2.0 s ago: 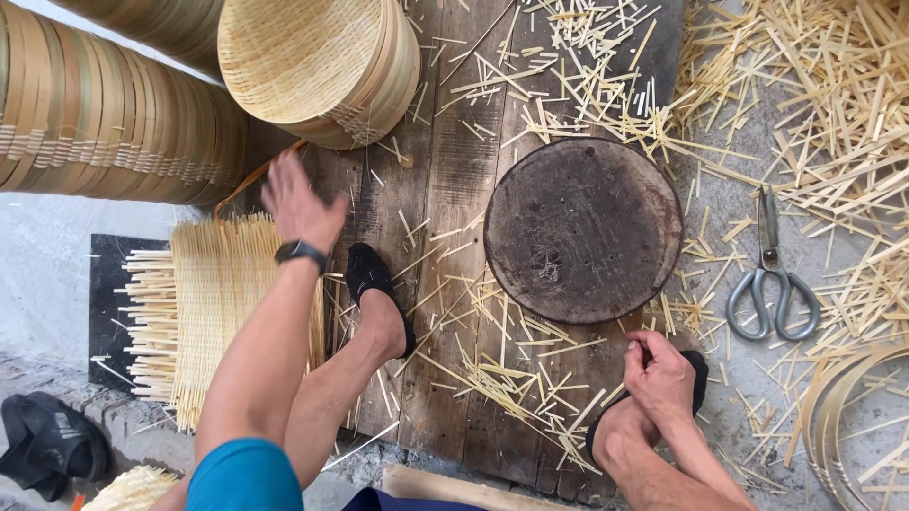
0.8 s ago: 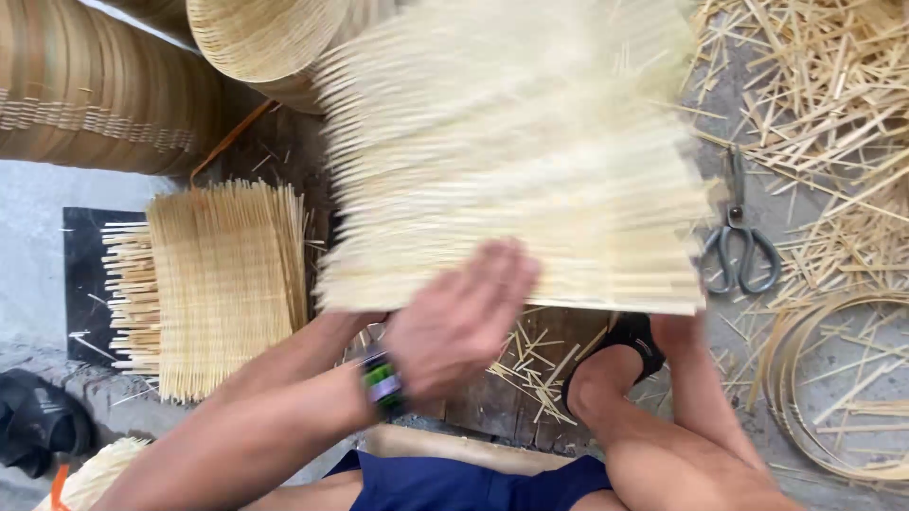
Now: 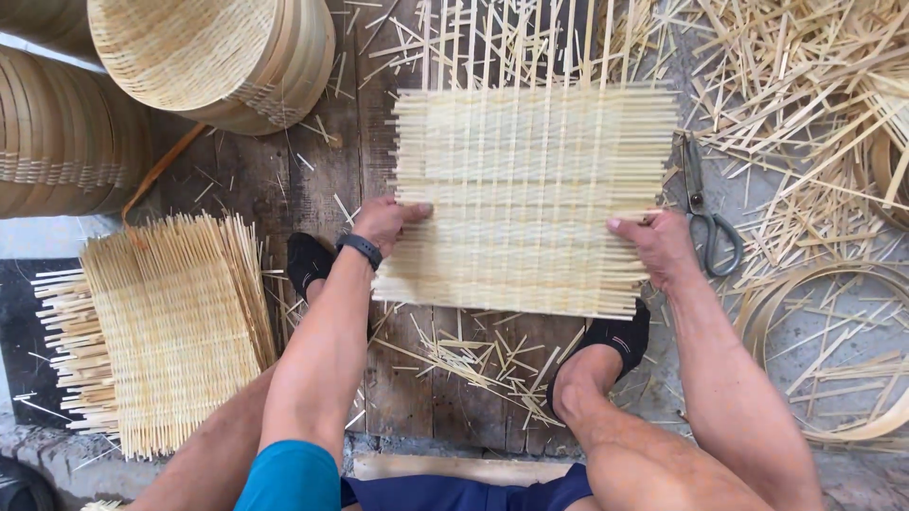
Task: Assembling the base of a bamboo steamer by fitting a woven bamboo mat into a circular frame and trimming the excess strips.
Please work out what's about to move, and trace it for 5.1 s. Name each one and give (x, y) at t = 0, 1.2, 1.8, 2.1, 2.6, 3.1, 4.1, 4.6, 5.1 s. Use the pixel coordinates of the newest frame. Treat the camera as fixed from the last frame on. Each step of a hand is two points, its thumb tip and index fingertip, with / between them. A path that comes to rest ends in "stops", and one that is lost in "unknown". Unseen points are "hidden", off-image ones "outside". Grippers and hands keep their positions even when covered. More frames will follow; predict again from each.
bamboo hoop: (831, 352) (831, 352) outside outside outside (589, 454) (507, 224) (494, 220) (514, 218)
left hand: (426, 203)/(423, 200) (501, 297)/(506, 303) (514, 293)/(510, 295) (633, 338)/(621, 310) (531, 254)/(577, 267) (487, 199)/(505, 280) (352, 171)/(379, 196) (366, 164)/(377, 192) (428, 197)/(422, 186)
right hand: (610, 223)/(609, 216) (654, 233)/(660, 233) (828, 356)/(830, 355) (902, 334)/outside (649, 274)/(764, 244) (522, 258)/(574, 254) (729, 160)/(664, 173) (662, 178)/(650, 149) (625, 208)/(631, 183)

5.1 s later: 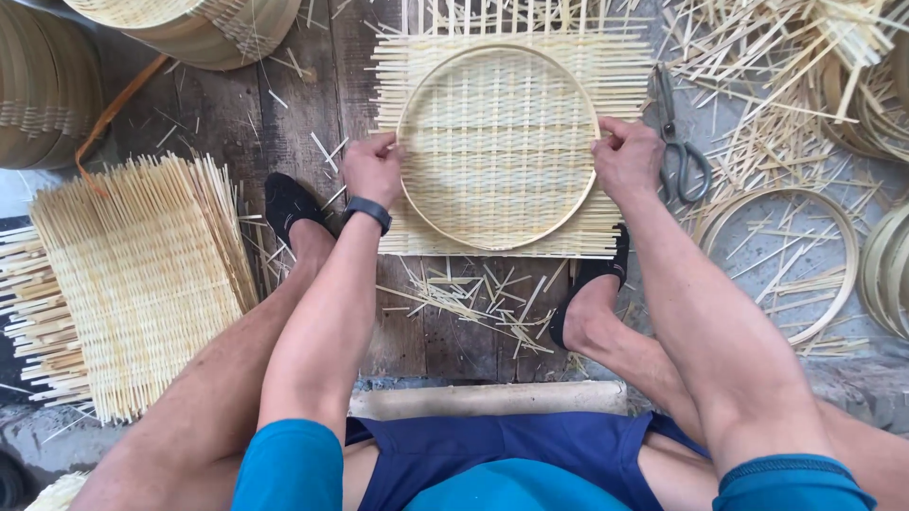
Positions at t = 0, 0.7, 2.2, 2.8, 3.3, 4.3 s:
woven bamboo mat: (500, 142) (500, 142) (511, 136) (519, 156) (515, 160) (504, 148)
bamboo hoop: (497, 146) (498, 143) (511, 141) (517, 154) (512, 160) (506, 143)
left hand: (400, 143)/(392, 131) (400, 154)/(394, 141) (494, 44)/(490, 41) (496, 59)/(482, 58) (495, 63)/(490, 62) (502, 40)/(482, 65)
right hand: (597, 143)/(601, 119) (593, 140)/(601, 131) (486, 265)/(479, 188) (504, 255)/(503, 254) (468, 260)/(504, 237) (521, 58)/(522, 60)

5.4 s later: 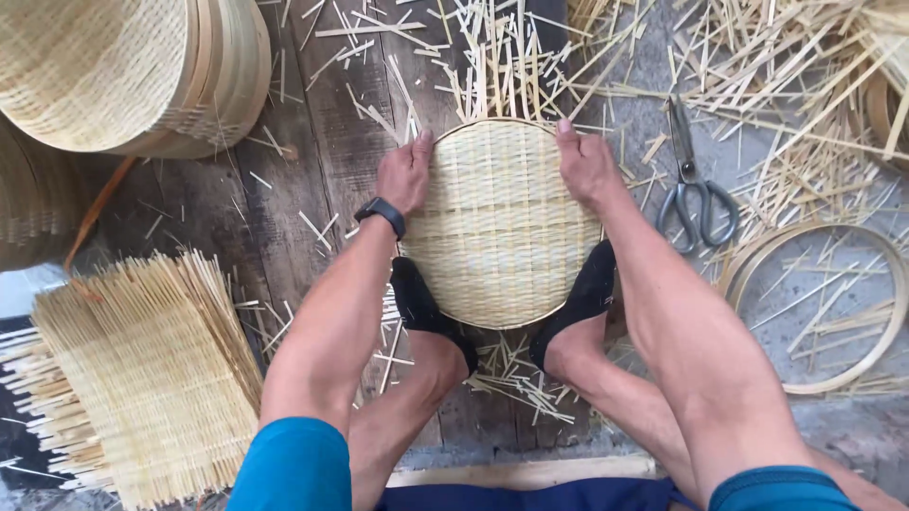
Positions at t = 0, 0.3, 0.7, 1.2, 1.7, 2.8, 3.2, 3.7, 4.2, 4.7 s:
woven bamboo mat: (500, 223) (487, 215) (487, 215) (487, 212) (492, 209) (487, 207) (491, 231) (490, 235) (497, 224) (495, 224)
bamboo hoop: (500, 223) (487, 215) (487, 215) (487, 212) (488, 204) (487, 204) (491, 230) (490, 233) (497, 223) (495, 222)
round dark wooden mold: hidden hidden hidden hidden (486, 203) (487, 203) (491, 230) (490, 233) (497, 223) (495, 222)
large metal scissors: (689, 182) (689, 182) (689, 182) (689, 182) (689, 182) (670, 174) (668, 183) (635, 242) (613, 228) (617, 202)
left hand: (425, 133)/(424, 156) (390, 127)/(399, 146) (345, 206)/(356, 223) (384, 188)/(392, 193) (360, 186)/(388, 184) (527, 230)/(458, 161) (520, 268)/(467, 177) (527, 262)/(465, 181) (533, 251)/(461, 180) (522, 269)/(472, 182)
right hand: (561, 119)/(568, 159) (594, 113)/(603, 126) (749, 145)/(772, 159) (573, 208)/(586, 207) (619, 178)/(593, 187) (653, 225)/(666, 219) (602, 229)/(611, 222) (612, 264)/(639, 265) (623, 249)/(642, 243) (625, 224)/(652, 214)

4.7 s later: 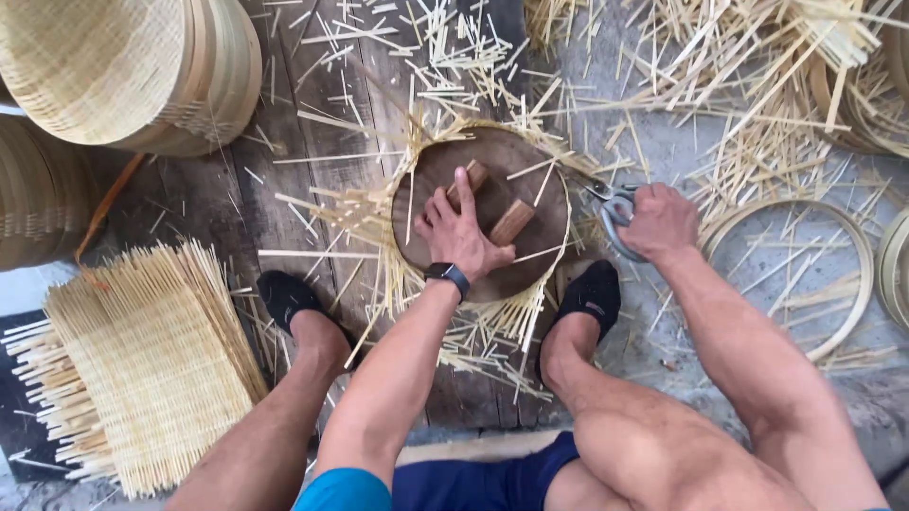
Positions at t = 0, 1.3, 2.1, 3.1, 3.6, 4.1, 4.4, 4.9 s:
woven bamboo mat: (480, 213) (467, 232) (472, 240) (474, 247) (471, 236) (463, 236) (458, 233) (469, 239)
bamboo hoop: (480, 212) (467, 232) (472, 240) (474, 247) (471, 236) (463, 236) (458, 234) (469, 239)
round dark wooden mold: (480, 212) (467, 232) (472, 240) (474, 247) (471, 236) (463, 236) (458, 234) (468, 239)
large metal scissors: (604, 194) (580, 192) (574, 195) (596, 219) (580, 190) (563, 180) (556, 176) (545, 180)
left hand: (509, 257)/(456, 173) (499, 200)/(407, 201) (518, 233)/(444, 181) (515, 255)/(479, 198) (500, 265)/(495, 200) (479, 270)/(504, 215) (476, 275)/(502, 228) (513, 232)/(492, 206)
right hand: (611, 214)/(637, 203) (598, 205)/(619, 200) (582, 209)/(600, 189) (598, 235)/(634, 211) (596, 202)/(616, 191) (581, 194)/(604, 174) (589, 188)/(601, 181) (572, 201)/(585, 174)

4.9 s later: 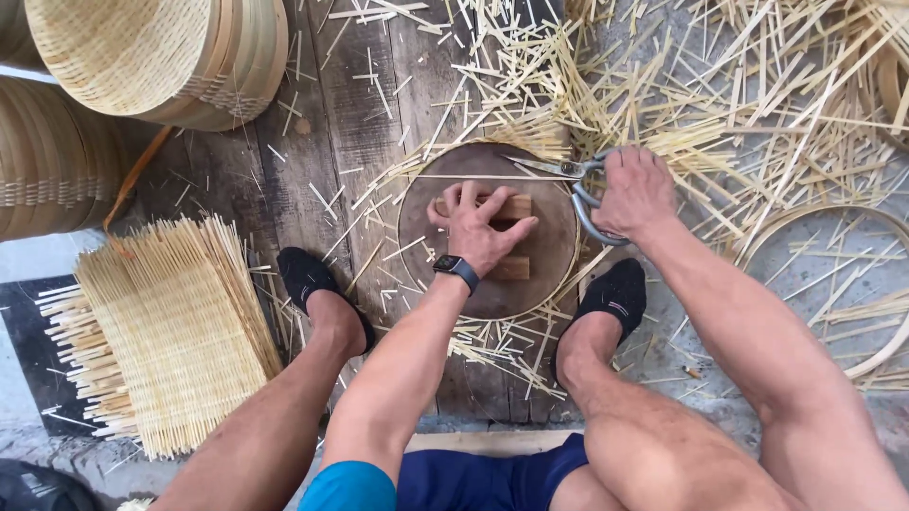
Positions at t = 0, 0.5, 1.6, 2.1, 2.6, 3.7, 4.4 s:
bamboo hoop: (489, 230) (488, 233) (481, 233) (489, 235) (498, 240) (502, 213) (497, 201)
round dark wooden mold: (489, 230) (489, 233) (481, 233) (488, 238) (497, 244) (501, 212) (496, 202)
large metal scissors: (574, 172) (578, 173) (623, 153) (712, 146) stops
left hand: (535, 225)/(515, 196) (543, 248)/(526, 215) (532, 288)/(518, 263) (493, 144)/(475, 143) (525, 159)/(508, 155) (402, 217)/(420, 219) (455, 269)/(459, 267)
right hand: (600, 195)/(617, 167) (609, 193)/(622, 173) (629, 174)/(649, 175) (591, 213)/(601, 200) (577, 221)/(584, 221) (585, 233)/(574, 233) (565, 251)/(563, 242)

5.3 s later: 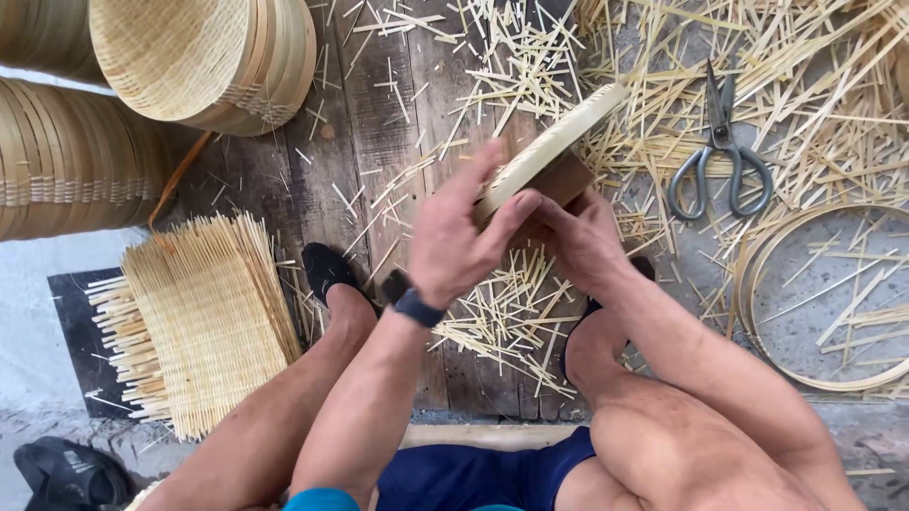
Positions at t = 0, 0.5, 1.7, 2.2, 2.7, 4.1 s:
woven bamboo mat: hidden hidden (489, 188) (491, 174) (361, 48) (143, 28)
bamboo hoop: (547, 153) (537, 139) (489, 188) (491, 174) (361, 48) (143, 28)
round dark wooden mold: (554, 170) (535, 161) (497, 169) stops
left hand: (519, 202)/(499, 152) (505, 145)/(494, 121) (389, 127)/(402, 144) (558, 266)/(562, 229) (339, 171)/(353, 152) (333, 80)/(331, 44)
right hand: (538, 199)/(534, 181) (525, 190)/(521, 163) (579, 271)/(576, 259) (581, 267)/(581, 259) (581, 267)/(578, 258) (588, 284)/(583, 271)

